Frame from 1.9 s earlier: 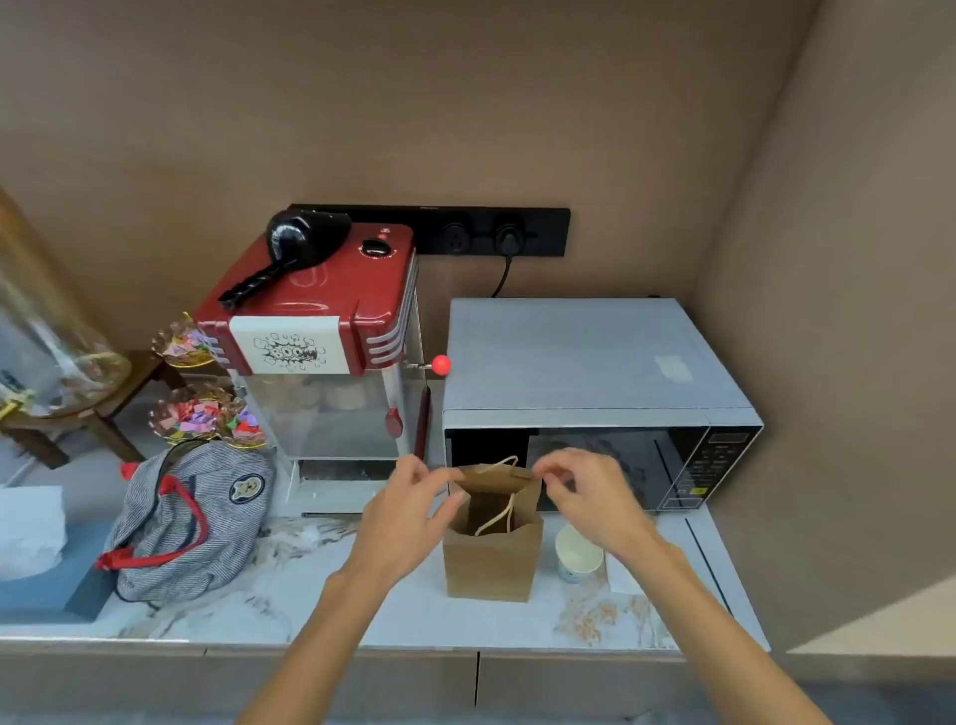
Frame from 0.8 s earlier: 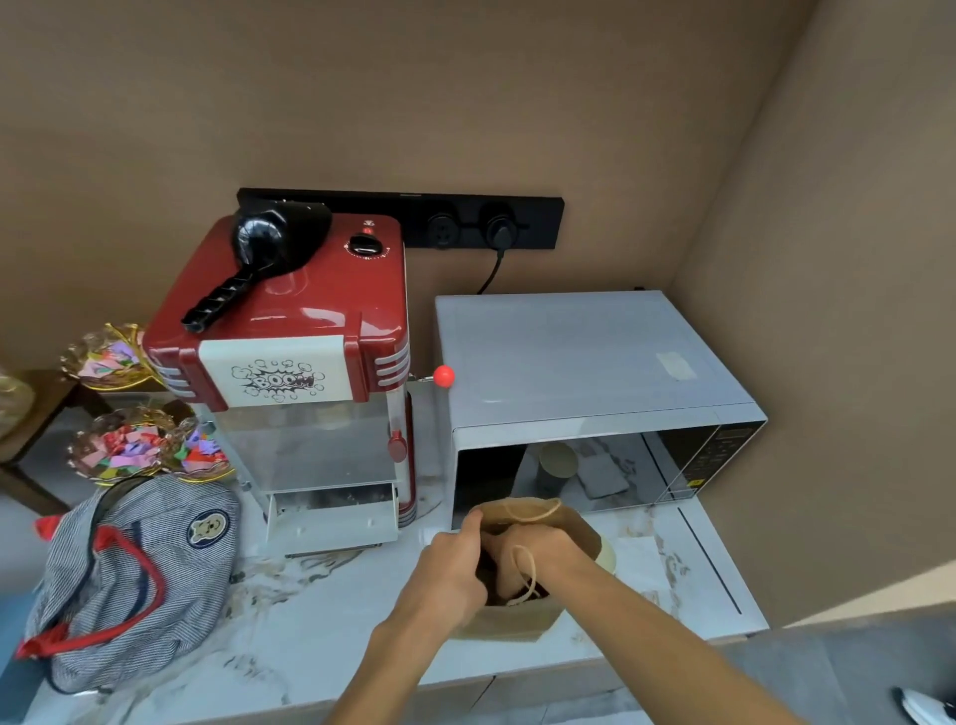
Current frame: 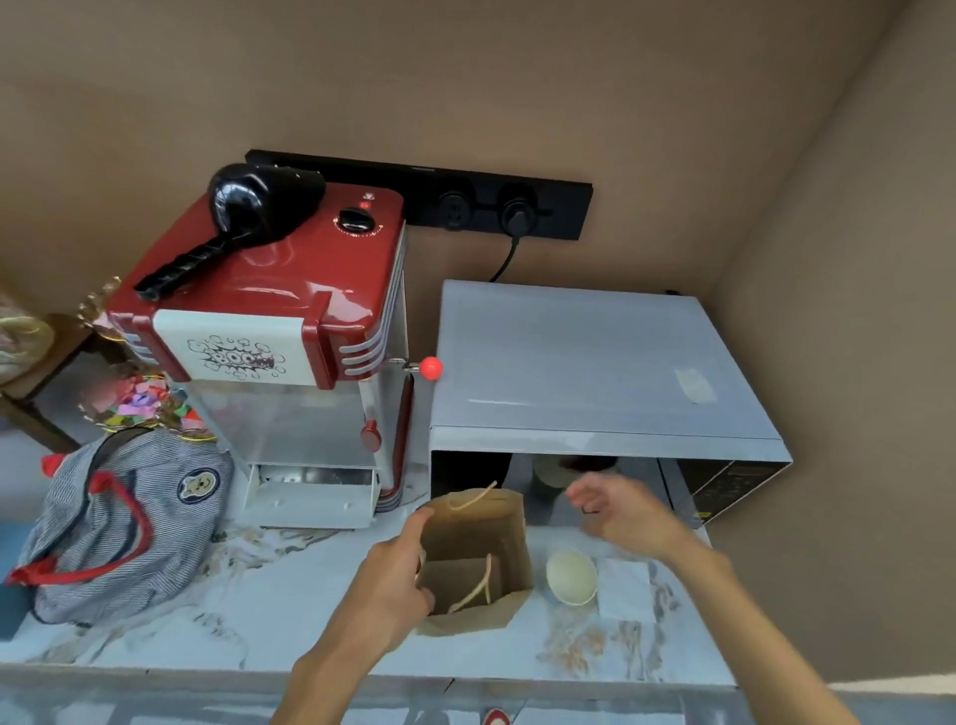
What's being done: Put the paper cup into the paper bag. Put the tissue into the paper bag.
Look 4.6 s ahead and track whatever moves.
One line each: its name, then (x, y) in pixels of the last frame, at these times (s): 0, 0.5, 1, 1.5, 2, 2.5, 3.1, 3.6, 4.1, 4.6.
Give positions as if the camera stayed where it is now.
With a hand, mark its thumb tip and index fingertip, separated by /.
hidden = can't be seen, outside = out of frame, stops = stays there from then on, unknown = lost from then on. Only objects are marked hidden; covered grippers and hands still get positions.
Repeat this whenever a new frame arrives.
paper cup: (571, 577) (568, 537) (483, 541) (476, 551) (471, 559) (467, 566) (475, 570) stops
white folded tissue: (626, 589) (626, 589) (626, 589) (626, 589) (626, 589) (626, 589) (622, 586) (610, 579) (545, 511) (458, 578)
left hand: (425, 589)/(435, 500) (430, 581)/(435, 491) (426, 591)/(449, 499) (468, 572)/(475, 514) (443, 582)/(462, 486) (428, 572)/(445, 479) (443, 585)/(450, 484) (447, 587)/(449, 490) (455, 593)/(455, 495) (449, 602)/(455, 498)
right hand: (583, 531)/(567, 505) (562, 561)/(568, 507) (505, 558)/(462, 559) (482, 583)/(473, 567) (476, 535)/(478, 503) (447, 551)/(452, 531) (614, 592)/(660, 596) (610, 581)/(613, 581) (546, 520)/(528, 493) (445, 579)/(466, 563)

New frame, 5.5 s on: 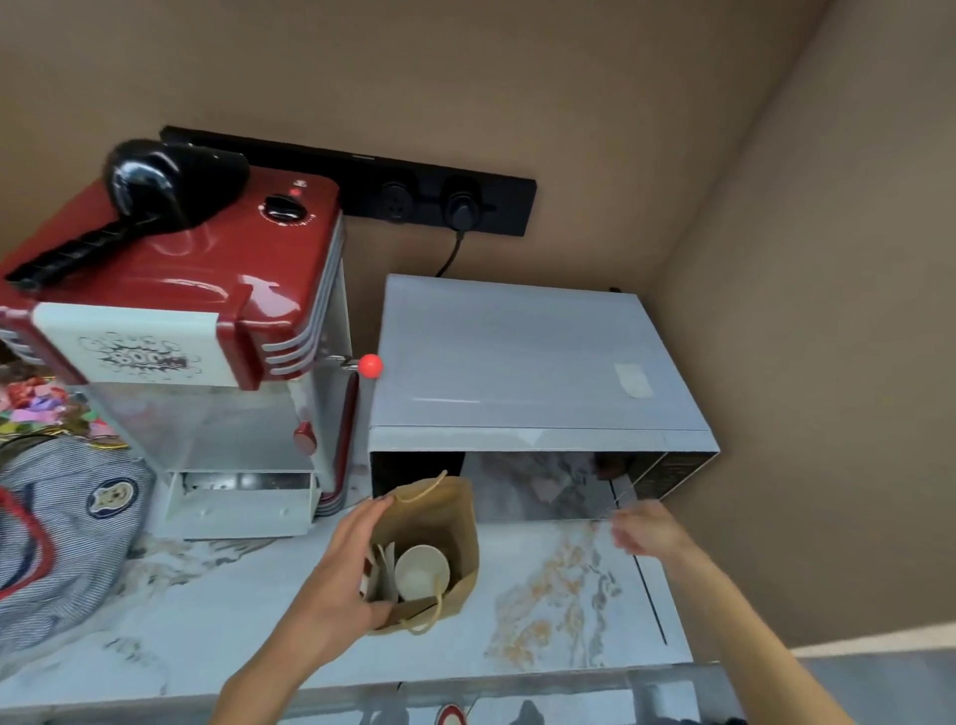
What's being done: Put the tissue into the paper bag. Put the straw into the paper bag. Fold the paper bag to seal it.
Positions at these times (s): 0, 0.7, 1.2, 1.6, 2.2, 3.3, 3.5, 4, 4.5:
brown paper bag: (426, 555) (424, 553) (425, 556) (431, 560) (433, 561) (432, 562) (417, 569) (411, 565) (415, 589)
thin black straw: (644, 584) (596, 580) (459, 517) hidden hidden hidden hidden hidden hidden
left hand: (400, 607)/(392, 500) (396, 604)/(396, 501) (396, 607)/(396, 500) (396, 608)/(398, 500) (395, 612)/(397, 501) (385, 640)/(379, 591) (383, 625)/(398, 571) (372, 589)/(354, 572) (351, 585)/(374, 584)
right hand: (622, 527)/(624, 540) (597, 573)/(597, 580) (451, 523)/(449, 538) (426, 582)/(445, 584) (432, 588)/(410, 600) (494, 613)/(469, 585) (456, 610)/(446, 575) (436, 580)/(439, 553) (464, 562)/(449, 557)

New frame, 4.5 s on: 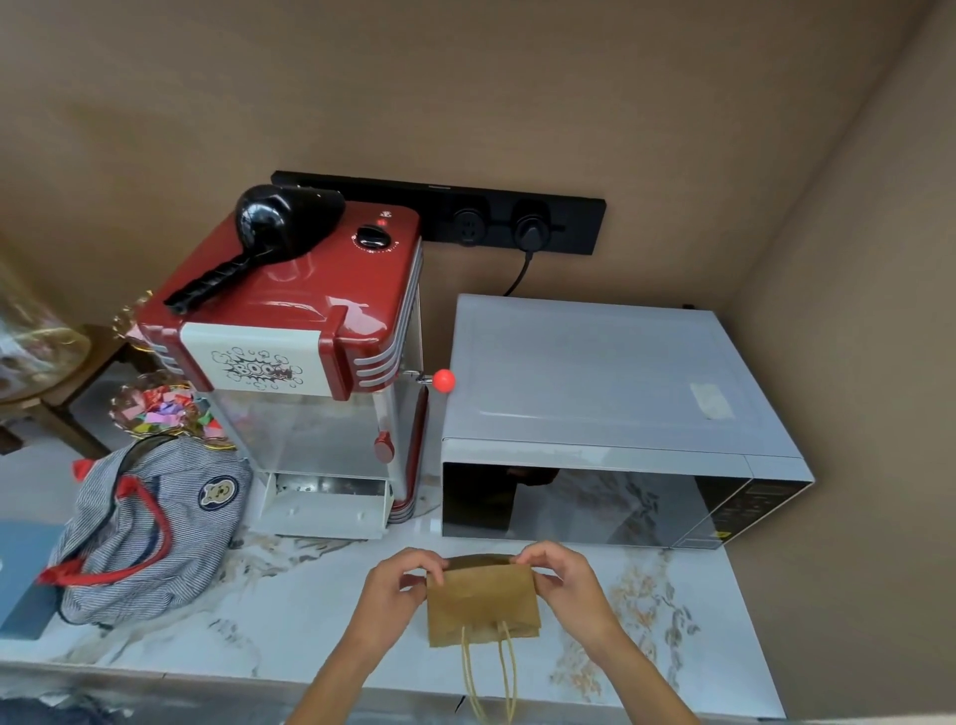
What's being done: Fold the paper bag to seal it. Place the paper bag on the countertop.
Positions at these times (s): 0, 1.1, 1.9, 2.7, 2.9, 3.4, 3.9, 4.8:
brown paper bag: (482, 601) (477, 605) (477, 599) (477, 603) (476, 605) (473, 618) (509, 619) outside
left hand: (422, 591)/(444, 592) (463, 570)/(473, 568) (435, 579)/(473, 557) (456, 573)/(456, 571) (454, 569)/(462, 567) (444, 597)/(456, 582) (479, 592)/(485, 591) outside
right hand: (530, 579)/(516, 572) (516, 574)/(485, 566) (510, 575)/(507, 571) (496, 573)/(508, 572) (496, 570)/(490, 572) (508, 610)/(498, 604) (558, 616)/(556, 620) outside

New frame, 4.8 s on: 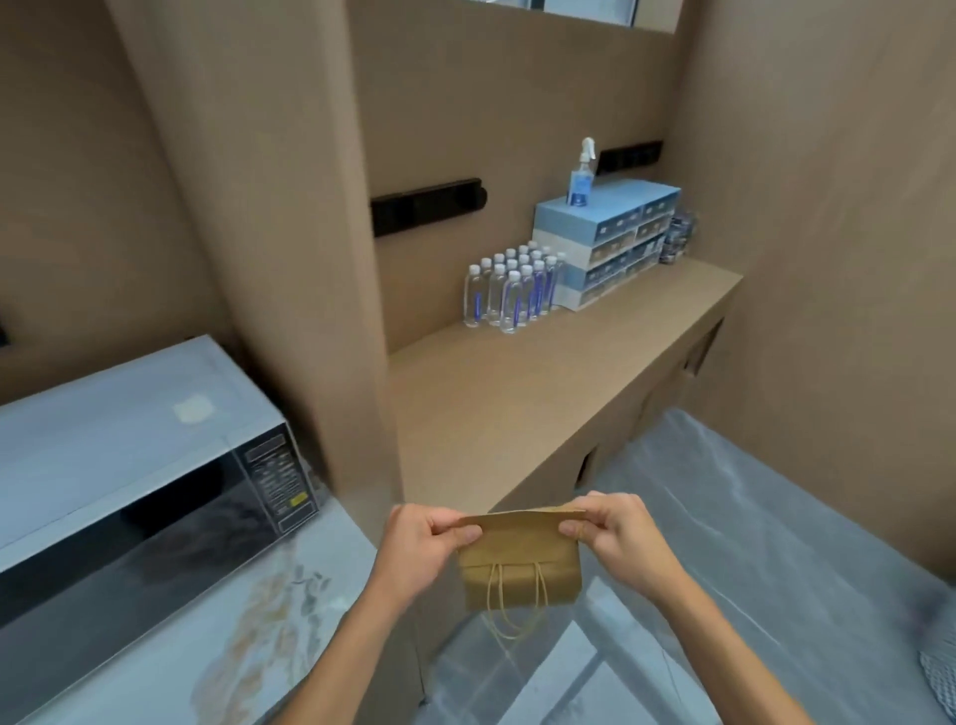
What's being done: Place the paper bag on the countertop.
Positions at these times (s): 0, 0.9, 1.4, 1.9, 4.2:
brown paper bag: (518, 559) (545, 350) (499, 337) (493, 359) (486, 375)
left hand: (478, 533)/(486, 525) (515, 346)/(520, 343) (474, 338)/(476, 334) (475, 369)/(472, 368) (461, 378)/(458, 375)
right hand: (563, 527)/(556, 535) (564, 334)/(562, 331) (510, 321)/(513, 323) (500, 348)/(510, 339) (504, 351)/(486, 350)

